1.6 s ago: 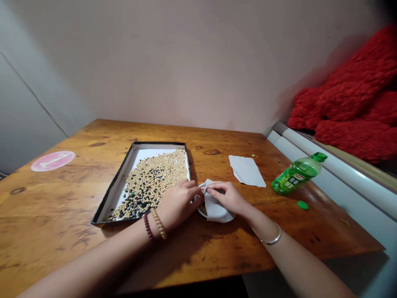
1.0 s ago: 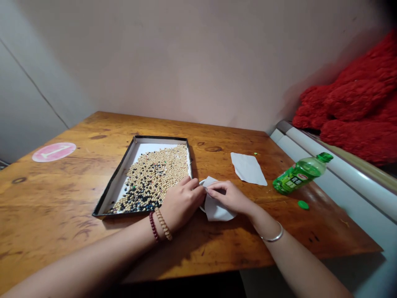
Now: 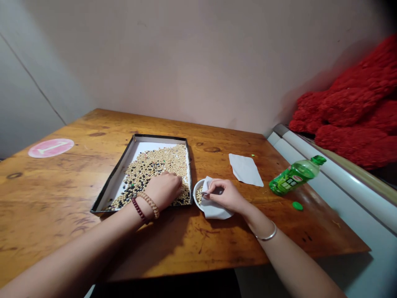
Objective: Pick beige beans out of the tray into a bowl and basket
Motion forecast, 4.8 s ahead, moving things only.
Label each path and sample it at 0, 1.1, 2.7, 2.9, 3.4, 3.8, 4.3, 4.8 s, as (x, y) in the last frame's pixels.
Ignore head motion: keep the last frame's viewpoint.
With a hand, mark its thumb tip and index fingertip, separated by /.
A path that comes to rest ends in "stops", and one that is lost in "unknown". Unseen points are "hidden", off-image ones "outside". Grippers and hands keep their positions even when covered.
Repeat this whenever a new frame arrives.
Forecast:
left hand: (183, 186)/(176, 189) (202, 195)/(199, 193) unknown
right hand: (204, 196)/(207, 196) (207, 185)/(204, 184) (206, 192)/(204, 194) (206, 191)/(204, 193) (207, 190)/(206, 192) (206, 190)/(205, 192) (209, 184)/(207, 185) (209, 184)/(208, 185)

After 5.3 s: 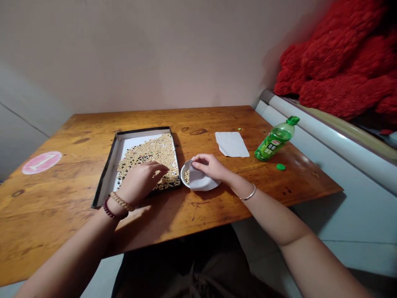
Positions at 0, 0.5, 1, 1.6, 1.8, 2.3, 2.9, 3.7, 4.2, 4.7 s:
left hand: (168, 172)/(168, 173) (189, 168)/(189, 167) (188, 171)/(182, 172) (171, 166)/(171, 168) (166, 167)/(163, 167) (166, 165)/(163, 169) (169, 167)/(164, 171) (187, 170)/(185, 171) (187, 168)/(183, 168) (184, 167)/(180, 166)
right hand: (192, 165)/(191, 165) (191, 162)/(189, 162) (190, 173)/(189, 175) (190, 170)/(189, 172) (191, 173)/(192, 173) (189, 169)/(187, 170) (191, 166)/(190, 168) (191, 160)/(189, 162) (190, 167)/(186, 167) (191, 170)/(189, 169)

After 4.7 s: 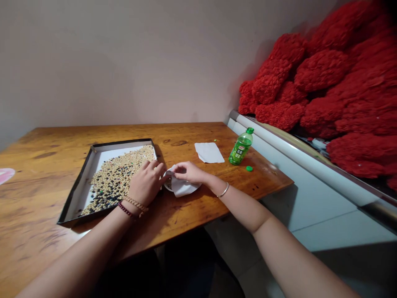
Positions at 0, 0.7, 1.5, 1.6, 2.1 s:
left hand: (167, 173)/(163, 173) (149, 175)/(144, 178) (149, 176)/(143, 184) (149, 177)/(143, 185) (150, 180)/(144, 186)

